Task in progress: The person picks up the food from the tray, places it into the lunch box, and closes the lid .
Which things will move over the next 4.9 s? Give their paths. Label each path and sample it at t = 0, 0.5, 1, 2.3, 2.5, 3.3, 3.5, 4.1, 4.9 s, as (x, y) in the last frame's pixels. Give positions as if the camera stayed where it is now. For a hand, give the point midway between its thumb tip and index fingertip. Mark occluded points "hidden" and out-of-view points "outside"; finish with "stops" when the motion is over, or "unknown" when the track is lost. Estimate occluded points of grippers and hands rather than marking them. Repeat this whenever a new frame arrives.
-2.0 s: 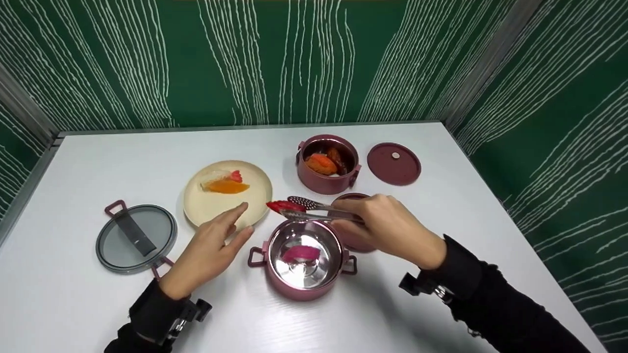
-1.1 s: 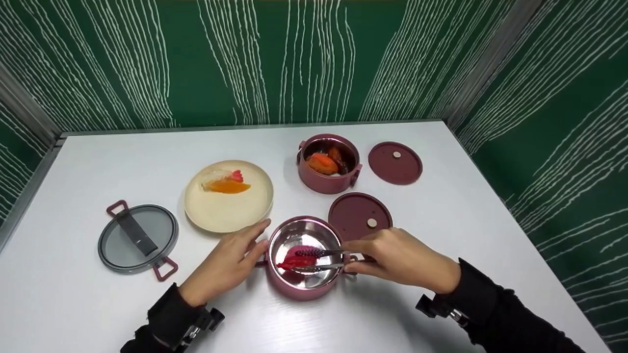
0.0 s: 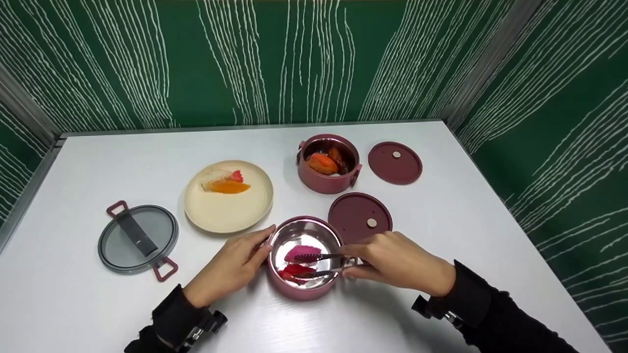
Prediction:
metal tongs: (332, 264) (327, 247) (299, 206) (264, 191) (258, 188) (254, 188) (257, 185) (273, 176) (313, 185)
orange food slice: (228, 187) (228, 187) (228, 187) (228, 187) (228, 187) (232, 192) (234, 191) (246, 175) (280, 182)
left hand: (285, 234) (271, 223) (232, 206) (206, 200) (206, 199) (205, 202) (207, 202) (224, 200) (273, 220)
right hand: (354, 264) (347, 247) (319, 212) (280, 195) (274, 193) (270, 193) (274, 189) (289, 181) (329, 187)

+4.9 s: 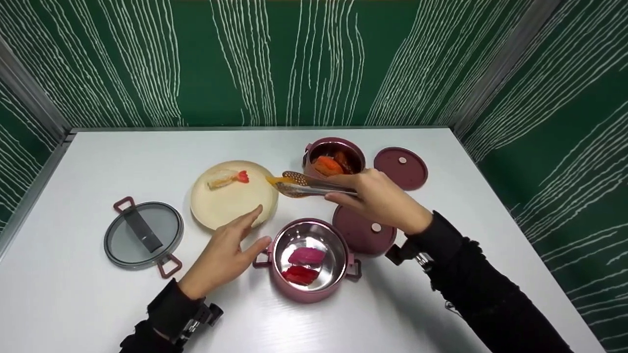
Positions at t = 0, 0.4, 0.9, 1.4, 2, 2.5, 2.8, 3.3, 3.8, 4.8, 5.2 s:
metal tongs: (320, 187) (336, 203) (342, 223) (339, 233) (331, 223) (301, 198) (282, 185) (254, 177) (250, 174) (247, 179) (249, 181)
orange food slice: (287, 183) (302, 201) (310, 223) (299, 247) stops
left hand: (278, 221) (289, 233) (288, 233) (289, 234) (281, 227) (248, 207) (230, 201) (217, 202) stops
right hand: (335, 190) (357, 207) (365, 226) (362, 238) (350, 226) (317, 200) (296, 188) (267, 178) (264, 177) (262, 183) (265, 185)

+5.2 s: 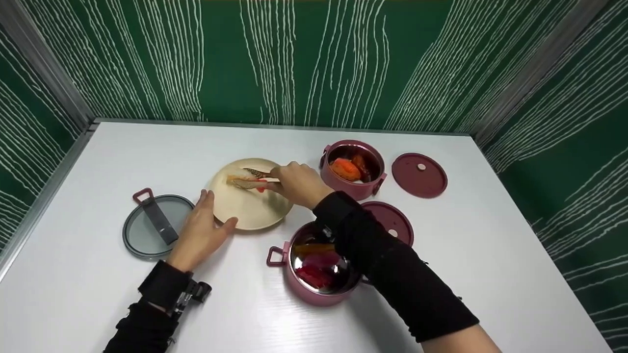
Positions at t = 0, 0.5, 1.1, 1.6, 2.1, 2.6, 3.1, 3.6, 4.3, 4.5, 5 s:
metal tongs: (267, 179) (274, 178) (284, 178) (308, 175) (343, 189) (361, 216) (373, 253) (368, 263) (363, 266) stops
pale shrimp with red tail: (244, 180) (249, 178) (258, 179) (276, 173) (308, 185) (326, 212) (332, 251) (329, 264) (324, 266) stops
right hand: (283, 185) (290, 182) (299, 180) (322, 179) (361, 191) (383, 220) (394, 253) (385, 265) stops

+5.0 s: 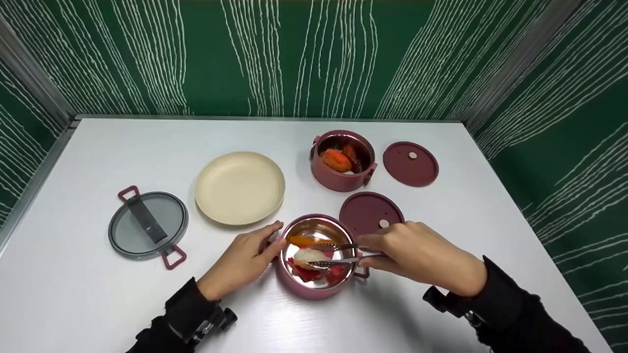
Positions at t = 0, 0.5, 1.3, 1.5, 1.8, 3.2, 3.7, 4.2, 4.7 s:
metal tongs: (353, 254) (356, 248) (374, 209) (381, 195) (396, 180) (435, 205) (437, 206) (439, 197) (439, 197)
right hand: (375, 260) (368, 253) (378, 215) (383, 206) (401, 192) (444, 219) (442, 224) (441, 212) (412, 212)

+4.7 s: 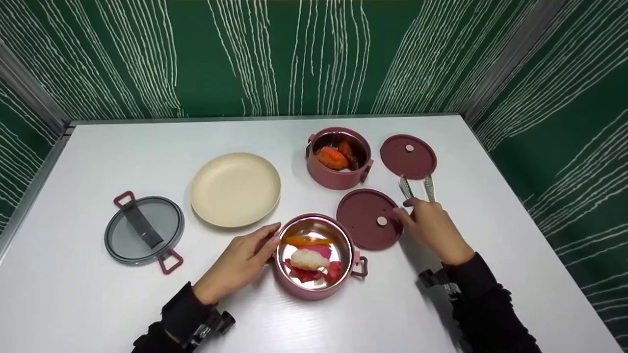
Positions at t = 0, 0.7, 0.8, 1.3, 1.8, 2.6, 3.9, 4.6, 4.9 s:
larger maroon lid with white knob: (369, 220) (369, 219) (370, 217) (376, 206) (349, 209) (315, 241) (315, 252) stops
left hand: (293, 230) (288, 226) (288, 225) (291, 218) (314, 214) (301, 240) (294, 240) (315, 243) (316, 241)
right hand: (410, 208) (408, 208) (409, 206) (417, 195) (389, 193) (358, 223) (362, 258) (337, 247) (336, 245)

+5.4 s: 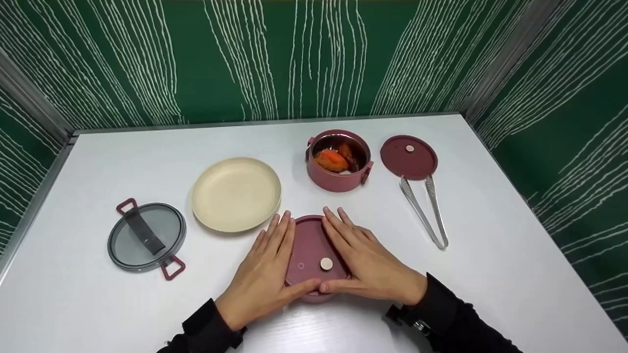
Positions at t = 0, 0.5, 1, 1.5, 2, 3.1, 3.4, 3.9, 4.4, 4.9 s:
left hand: (318, 247) (318, 248) (316, 250) (317, 249) (314, 243) (313, 219) (314, 205) (315, 180) (318, 164) (322, 157)
right hand: (335, 250) (336, 250) (337, 250) (337, 248) (335, 242) (408, 160) (439, 150) (452, 163) (450, 169) (447, 168)

